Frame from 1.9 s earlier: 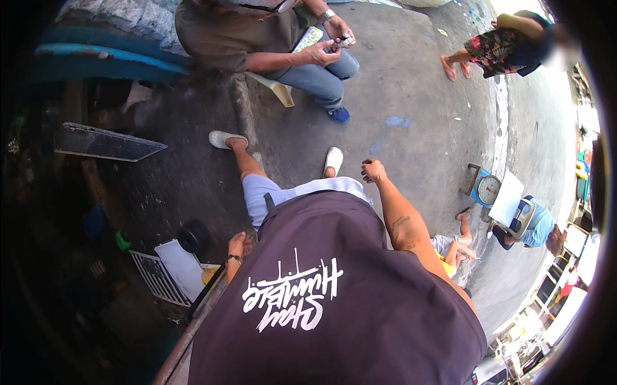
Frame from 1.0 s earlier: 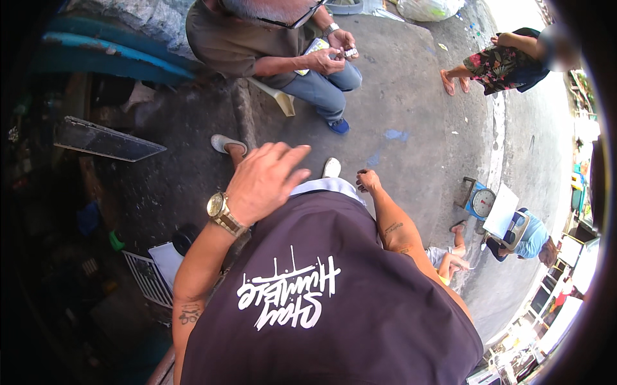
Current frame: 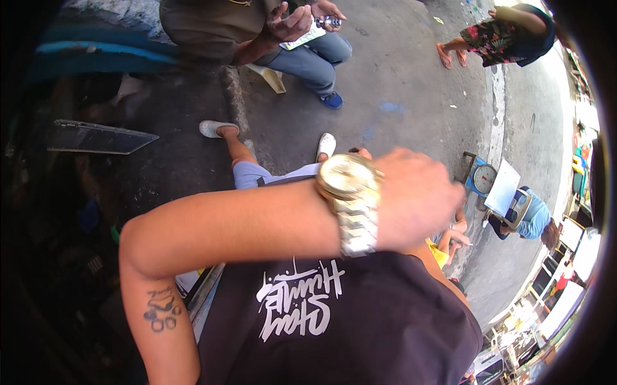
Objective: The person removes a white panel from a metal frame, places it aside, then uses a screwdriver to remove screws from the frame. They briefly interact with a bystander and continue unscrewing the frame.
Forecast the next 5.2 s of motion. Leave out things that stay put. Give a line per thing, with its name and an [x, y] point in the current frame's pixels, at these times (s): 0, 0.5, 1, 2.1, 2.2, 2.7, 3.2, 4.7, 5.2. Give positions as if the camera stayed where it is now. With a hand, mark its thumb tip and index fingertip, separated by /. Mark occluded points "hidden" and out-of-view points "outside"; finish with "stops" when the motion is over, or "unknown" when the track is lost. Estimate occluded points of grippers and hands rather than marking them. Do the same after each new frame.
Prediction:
silver metal panel frame: [99, 138] [99, 138] [99, 138] [99, 138] [99, 138] [99, 138] [99, 126] [89, 128] [89, 126]
left hand: [422, 221]/[418, 202] [220, 205]/[220, 206] [218, 218]/[223, 219] [148, 233]/[153, 234] [134, 227]/[139, 227] [60, 168]/[62, 166] [55, 143]/[54, 139] [58, 128]/[57, 123] [59, 126]/[59, 120]
right hand: [349, 155]/[348, 151] [373, 161]/[371, 162] [303, 116]/[303, 114] [147, 123]/[150, 126] [138, 125]/[140, 128] [79, 129]/[83, 128] [68, 147]/[72, 142] [64, 125]/[66, 119] [64, 121]/[66, 116]

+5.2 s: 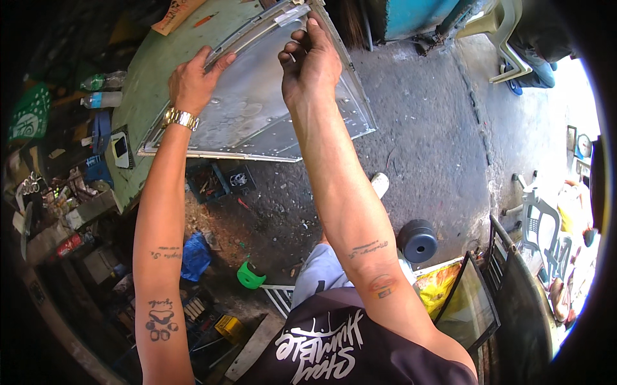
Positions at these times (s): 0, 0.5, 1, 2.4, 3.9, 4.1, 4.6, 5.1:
silver metal panel frame: [262, 101] [265, 97] [269, 98] [262, 98] [264, 100] [263, 98] [273, 95] [266, 102]
small white tape piece: [291, 14] [290, 15] [294, 17] hidden [317, 27] [315, 24] [219, 165] hidden
right hand: [316, 23]/[309, 16] [312, 22]/[315, 11] [308, 17]/[314, 7] [308, 12]/[314, 3] [308, 22]/[316, 11] [310, 21]/[314, 5] [250, 173]/[243, 167] [331, 214]/[332, 205]

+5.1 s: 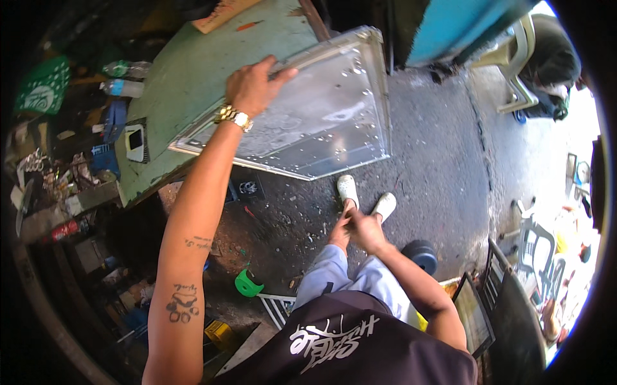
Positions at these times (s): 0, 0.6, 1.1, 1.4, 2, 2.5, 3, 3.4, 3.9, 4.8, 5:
silver metal panel frame: [310, 117] [334, 106] [334, 106] [314, 111] [311, 117] [311, 117] [309, 120] [308, 119] [316, 120] [309, 120] [308, 119]
orange-handled screwdriver: [249, 26] [249, 27] [337, 107] [380, 71] [364, 55] [360, 50] [363, 47] [353, 46] [383, 48] [376, 52] [375, 56]
left hand: [296, 72]/[271, 65] [247, 27]/[249, 21] [326, 97]/[331, 81] [357, 40]/[353, 23] [353, 41]/[348, 35] [351, 42]/[350, 34] [353, 40]/[350, 31] [350, 40]/[352, 32] [354, 46]/[355, 35] [341, 41]/[351, 29] [341, 41]/[352, 30]
right hand: [349, 228]/[351, 219] [394, 199]/[396, 194] [338, 122]/[360, 94] [381, 78]/[379, 75] [364, 58]/[366, 58] [360, 57]/[362, 60] [363, 49]/[361, 50] [362, 41]/[356, 40] [382, 39]/[390, 48] [374, 51]/[388, 47] [379, 48]/[392, 48]

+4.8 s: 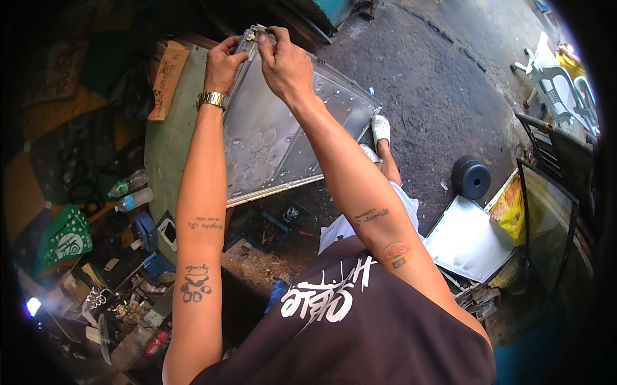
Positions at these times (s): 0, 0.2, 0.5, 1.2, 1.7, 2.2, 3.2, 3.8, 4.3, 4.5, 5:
orange-handled screwdriver: [270, 40] [272, 44] [277, 39] [274, 36] [271, 26] [275, 32] [268, 46] [276, 27] [291, 80] [295, 97] [280, 59]
left hand: [246, 53]/[247, 39] [245, 54]/[248, 39] [245, 54]/[248, 41] [246, 55]/[248, 41] [244, 53]/[247, 39] [244, 54]/[247, 40] [258, 53]/[250, 44] [246, 53]/[252, 43] [245, 54]/[248, 42] [250, 54]/[250, 46] [258, 53]/[252, 47]
right hand: [265, 41]/[276, 29] [266, 37]/[278, 28] [266, 40]/[278, 30] [268, 39]/[274, 29] [259, 46]/[263, 35] [261, 49]/[266, 40] [268, 49]/[271, 42] [266, 45]/[259, 25] [265, 77]/[263, 49] [291, 105]/[295, 90] [280, 61]/[279, 59]

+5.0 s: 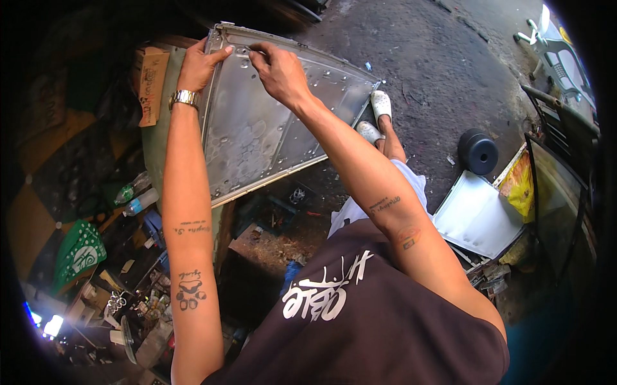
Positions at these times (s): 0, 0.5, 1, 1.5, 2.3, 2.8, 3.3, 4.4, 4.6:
orange-handled screwdriver: [255, 51] [240, 39] [235, 36] [242, 35] [254, 33] [253, 29] hidden [284, 50] [298, 52]
left hand: [232, 48]/[227, 42] [232, 49]/[227, 39] [229, 50]/[225, 38] [224, 51]/[221, 39] [233, 47]/[228, 37] [235, 46]/[229, 36] [234, 47]/[229, 36] [213, 33]/[226, 36] [232, 41]/[231, 43]
right hand: [254, 54]/[255, 51] [239, 42]/[242, 37] [232, 39]/[237, 38] [229, 37]/[233, 42] [244, 35]/[257, 25] [243, 35]/[252, 23] [240, 33]/[254, 24] [280, 50]/[281, 47] [292, 55]/[294, 54]

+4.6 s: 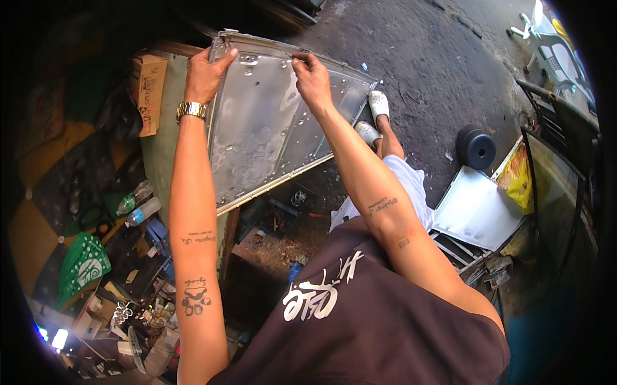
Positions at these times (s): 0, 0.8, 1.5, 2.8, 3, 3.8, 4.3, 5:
silver metal panel frame: [270, 120] [273, 119] [273, 116] [265, 127] [263, 126] [270, 125] [279, 122] [253, 203]
orange-handled screwdriver: [300, 58] [239, 48] [268, 62] [240, 40] [241, 41] [267, 46] [356, 173] [325, 229]
thin white strip: hidden hidden hidden hidden hidden [230, 96] [302, 193] [326, 248]
left hand: [235, 49]/[232, 51] [201, 43]/[219, 49] [222, 47]/[228, 51] [213, 42]/[218, 40] [213, 43]/[217, 41] [237, 43]/[228, 45] [239, 40]/[226, 43] [155, 215]/[159, 205]
right hand: [294, 60]/[295, 59] [240, 50]/[238, 45] [272, 66]/[261, 66] [226, 49]/[235, 43] [228, 51]/[233, 45] [250, 45]/[244, 55] [354, 164]/[350, 170] [326, 231]/[322, 230]

